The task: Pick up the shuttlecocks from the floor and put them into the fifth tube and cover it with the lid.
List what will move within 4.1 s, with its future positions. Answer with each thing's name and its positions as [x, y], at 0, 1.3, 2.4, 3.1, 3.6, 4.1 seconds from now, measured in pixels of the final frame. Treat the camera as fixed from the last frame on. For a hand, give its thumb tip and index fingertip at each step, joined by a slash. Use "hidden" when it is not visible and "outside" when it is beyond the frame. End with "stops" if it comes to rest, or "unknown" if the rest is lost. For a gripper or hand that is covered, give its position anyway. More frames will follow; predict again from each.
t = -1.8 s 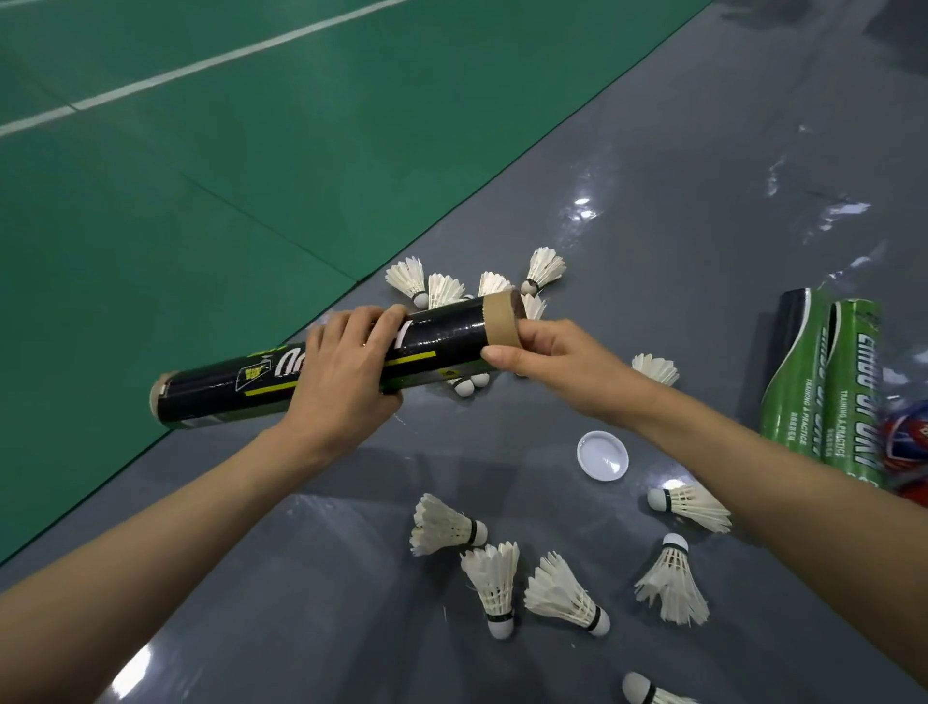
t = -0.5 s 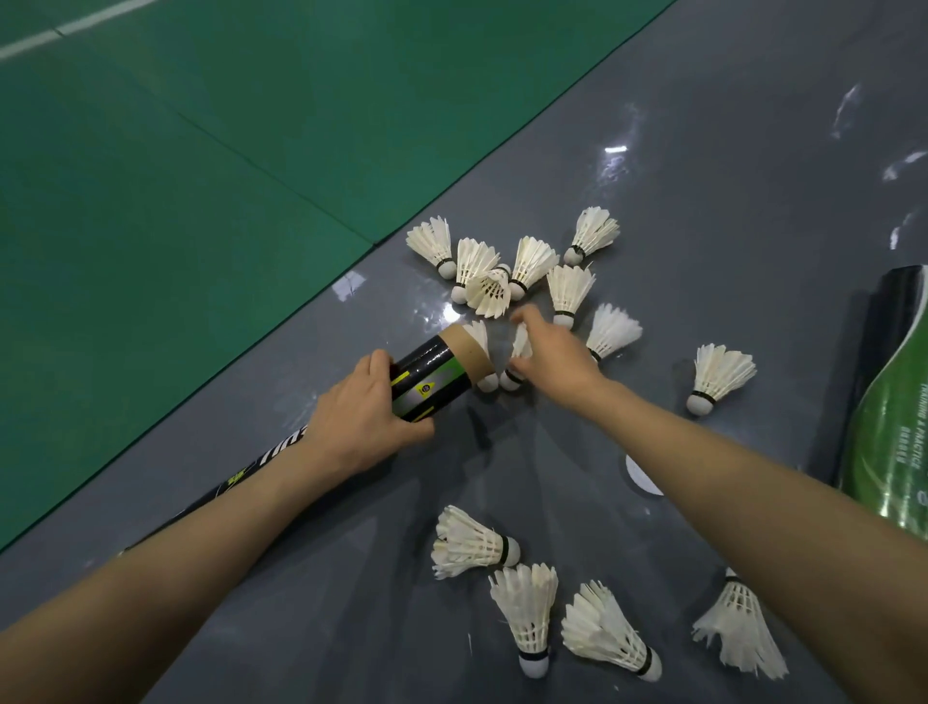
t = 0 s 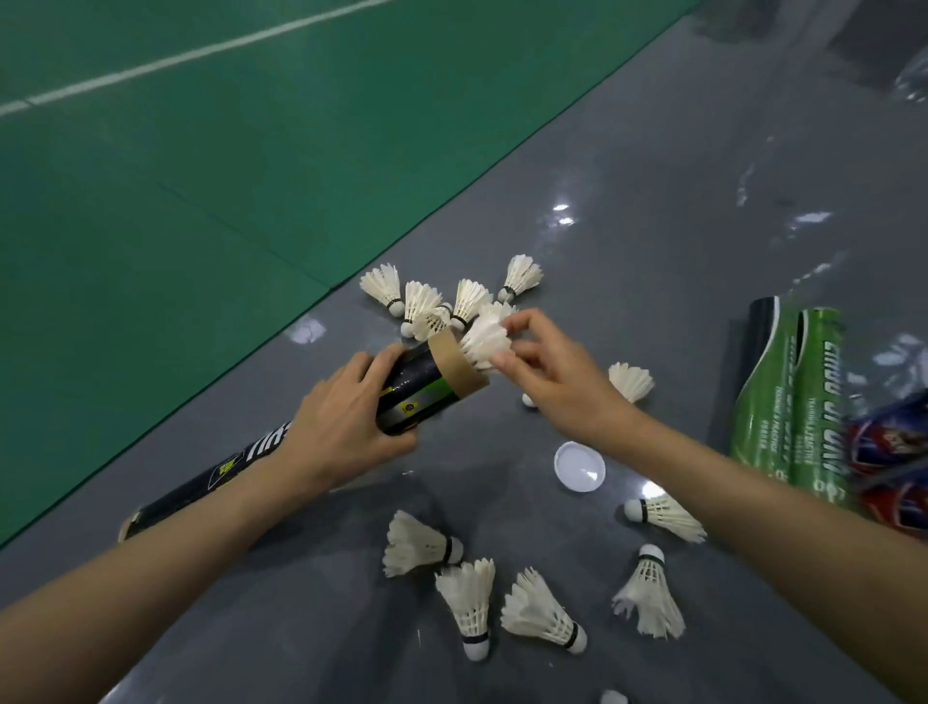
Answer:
black and green Hangyu shuttlecock tube: [312, 438] [242, 449] [324, 394] [359, 416] [319, 417] [301, 407]
white feather shuttlecock: [419, 544] [404, 551] [476, 328] hidden hidden hidden
white feather shuttlecock: [531, 398] [531, 398] [531, 398] [531, 398] [537, 376] [511, 320]
left hand: [416, 428]/[409, 345] [348, 462]/[347, 397] [408, 411]/[380, 332] [449, 432]/[438, 346] [419, 432]/[413, 376] [390, 414]/[374, 352]
right hand: [491, 353]/[494, 343] [413, 554]/[379, 516] [504, 341]/[481, 354] [550, 329]/[540, 353] [541, 376]/[570, 341] [526, 335]/[534, 310]

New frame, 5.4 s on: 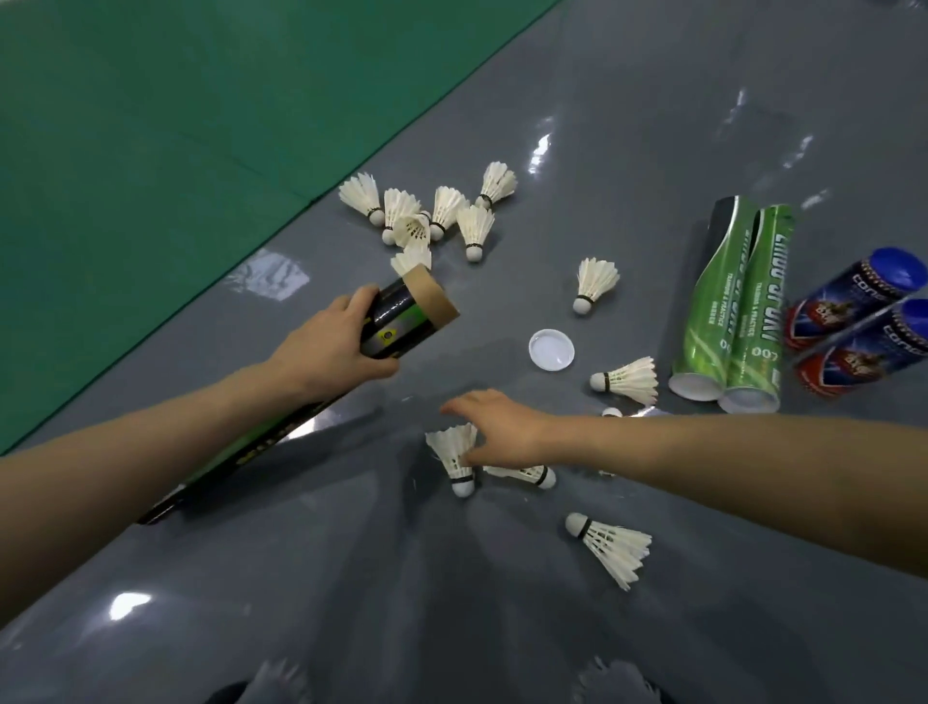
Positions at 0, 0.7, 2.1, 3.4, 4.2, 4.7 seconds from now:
black and green Hangyu shuttlecock tube: [304, 395] [282, 289] [338, 305] [311, 291] [566, 165] [579, 188]
white plastic tube lid: [551, 350] [551, 350] [533, 327] hidden [649, 257] [647, 270]
white feather shuttlecock: [455, 456] [476, 179] hidden hidden hidden hidden
left hand: [399, 360]/[386, 293] [374, 285]/[354, 217] [430, 308]/[421, 237] [433, 289]/[422, 198] [566, 228]/[595, 164] [643, 203]/[641, 222]
right hand: [457, 457]/[440, 406] [486, 206]/[496, 208] [521, 338]/[523, 308] [469, 173]/[455, 158] [642, 207]/[618, 219] [645, 219]/[644, 227]

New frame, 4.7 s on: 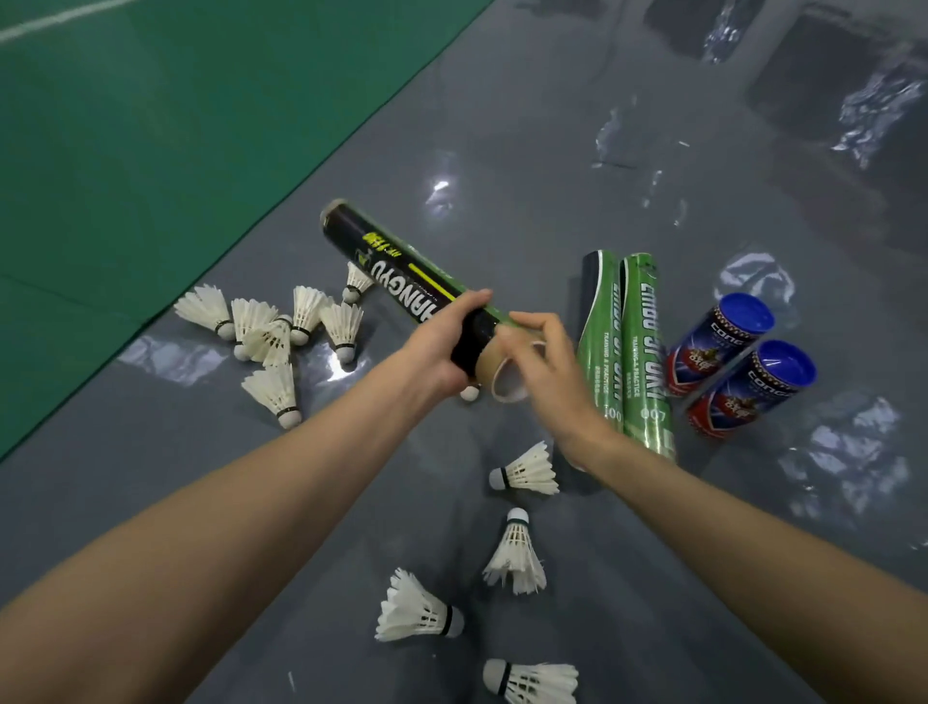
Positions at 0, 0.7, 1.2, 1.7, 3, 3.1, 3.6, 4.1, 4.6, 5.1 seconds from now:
black and green Hangyu shuttlecock tube: [428, 295] [413, 301] [460, 295] [450, 254] [376, 239] [365, 241] [377, 265] [375, 254] [377, 254] [341, 231]
white plastic tube lid: [515, 376] [492, 382] [532, 384] [504, 362] [406, 332] [401, 338] [403, 351] [418, 357] [414, 343] [397, 343]
left hand: [501, 297]/[503, 317] [480, 303]/[488, 314] [520, 303]/[530, 308] [489, 271]/[508, 273] [394, 230]/[418, 268] [388, 235]/[418, 273] [400, 271]/[433, 281] [430, 277]/[429, 284] [425, 265]/[433, 277] [387, 335]/[387, 282]
right hand: [499, 325]/[505, 326] [535, 280]/[481, 309] [577, 289]/[520, 318] [562, 256]/[483, 289] [432, 324]/[435, 312] [425, 326]/[423, 307] [406, 332]/[409, 307] [401, 341]/[402, 304] [398, 323]/[399, 290] [399, 335]/[374, 290]

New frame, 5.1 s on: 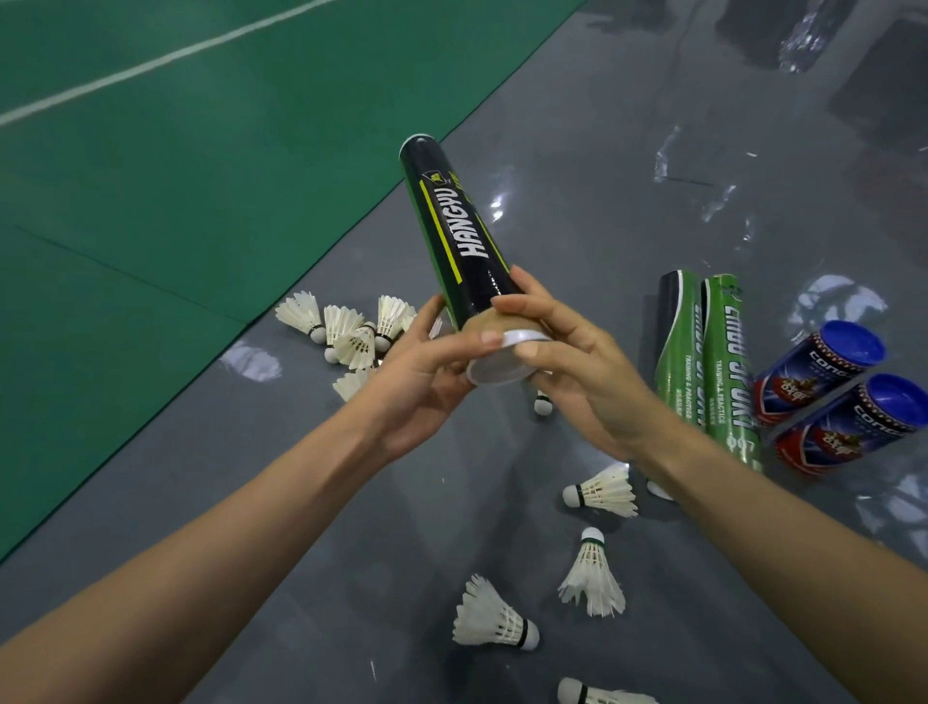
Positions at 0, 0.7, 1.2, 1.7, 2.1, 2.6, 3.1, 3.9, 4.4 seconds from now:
black and green Hangyu shuttlecock tube: [464, 250] [400, 268] [388, 257] [308, 252] [319, 272] [272, 308] [209, 374] [272, 343] [294, 338]
white plastic tube lid: [508, 357] [462, 380] [448, 387] [440, 353] [441, 367] [322, 214] [229, 174] [251, 174] [279, 162]
left hand: [501, 348]/[493, 297] [460, 374]/[445, 313] [439, 370]/[435, 316] [414, 317]/[416, 294] [417, 329]/[420, 303] [275, 281]/[339, 337] [171, 174]/[196, 136] [247, 212]/[239, 164] [268, 196]/[262, 155]
right hand: [514, 350]/[493, 306] [464, 362]/[451, 300] [447, 371]/[421, 336] [426, 359]/[407, 274] [428, 367]/[413, 297] [285, 257]/[297, 170] [214, 231]/[222, 188] [273, 190]/[268, 180] [295, 174]/[290, 166]

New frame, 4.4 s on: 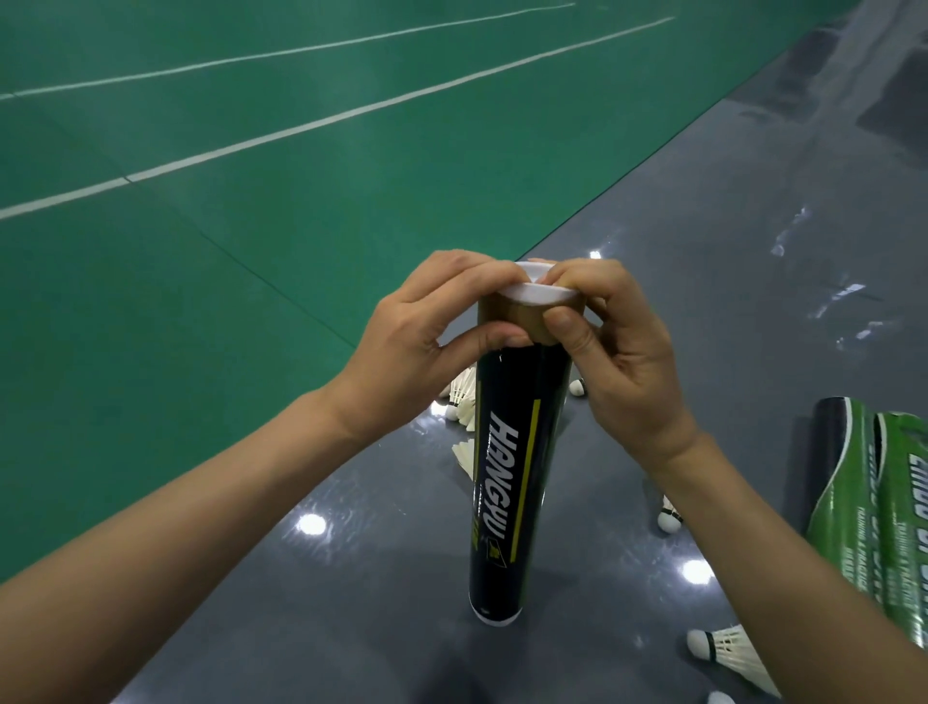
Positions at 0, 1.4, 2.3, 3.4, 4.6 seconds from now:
black and green Hangyu shuttlecock tube: [512, 450] [516, 589] [517, 608] [528, 640] [516, 657]
white plastic tube lid: [536, 283] [548, 380] [541, 398] [561, 438] [570, 444]
left hand: [520, 312]/[516, 270] [540, 403]/[553, 377] [510, 419]/[525, 397] [531, 454]/[550, 437] [507, 403]/[565, 409]
right hand: [554, 299]/[542, 286] [538, 430]/[560, 384] [588, 418]/[556, 398] [583, 500]/[580, 459] [549, 491]/[497, 402]

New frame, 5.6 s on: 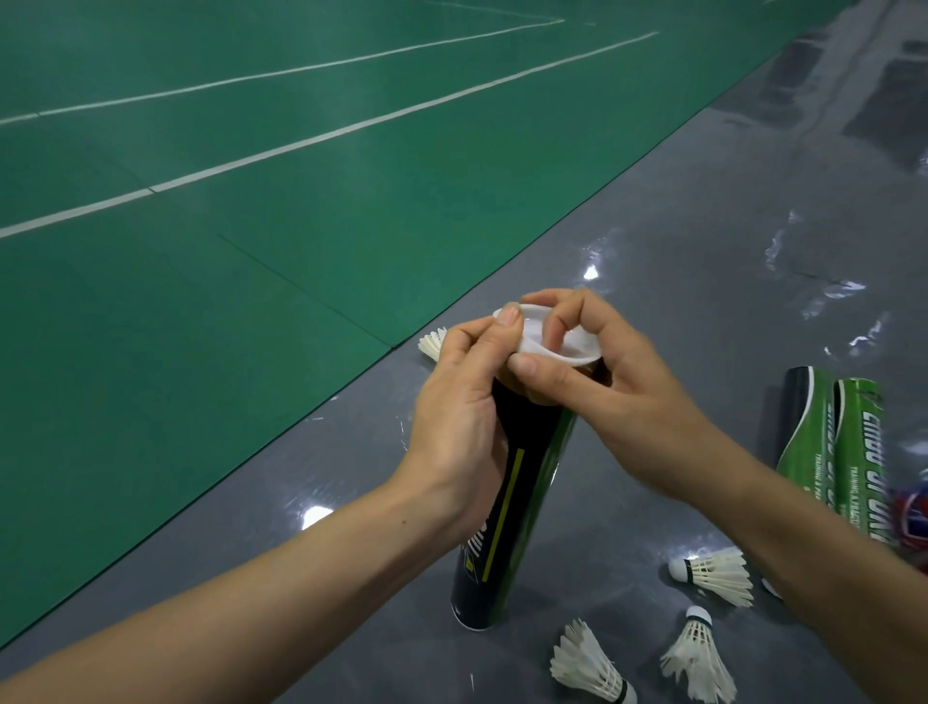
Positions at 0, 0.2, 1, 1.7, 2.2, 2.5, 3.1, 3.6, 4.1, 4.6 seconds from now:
black and green Hangyu shuttlecock tube: [519, 479] [518, 481] [498, 479] [505, 479] [501, 475] [503, 473] [502, 472] [506, 471] [507, 473] [518, 474]
white plastic tube lid: [551, 335] [550, 337] [514, 321] [518, 329] [512, 322] [515, 322] [507, 318] [511, 320] [508, 312] [538, 313]
left hand: [514, 316]/[529, 329] [504, 323]/[537, 335] [524, 355]/[532, 331] [505, 342]/[556, 334] [493, 317]/[531, 325] [497, 318]/[526, 322] [495, 314]/[521, 316] [500, 321]/[528, 326] [519, 307]/[524, 311] [513, 297]/[540, 280]
right hand: [517, 358]/[538, 354] [531, 356]/[554, 367] [538, 316]/[537, 332] [520, 349]/[510, 356] [515, 336]/[521, 357] [512, 336]/[533, 356] [501, 328]/[526, 348] [513, 334]/[519, 354] [526, 320]/[513, 336] [530, 343]/[538, 330]

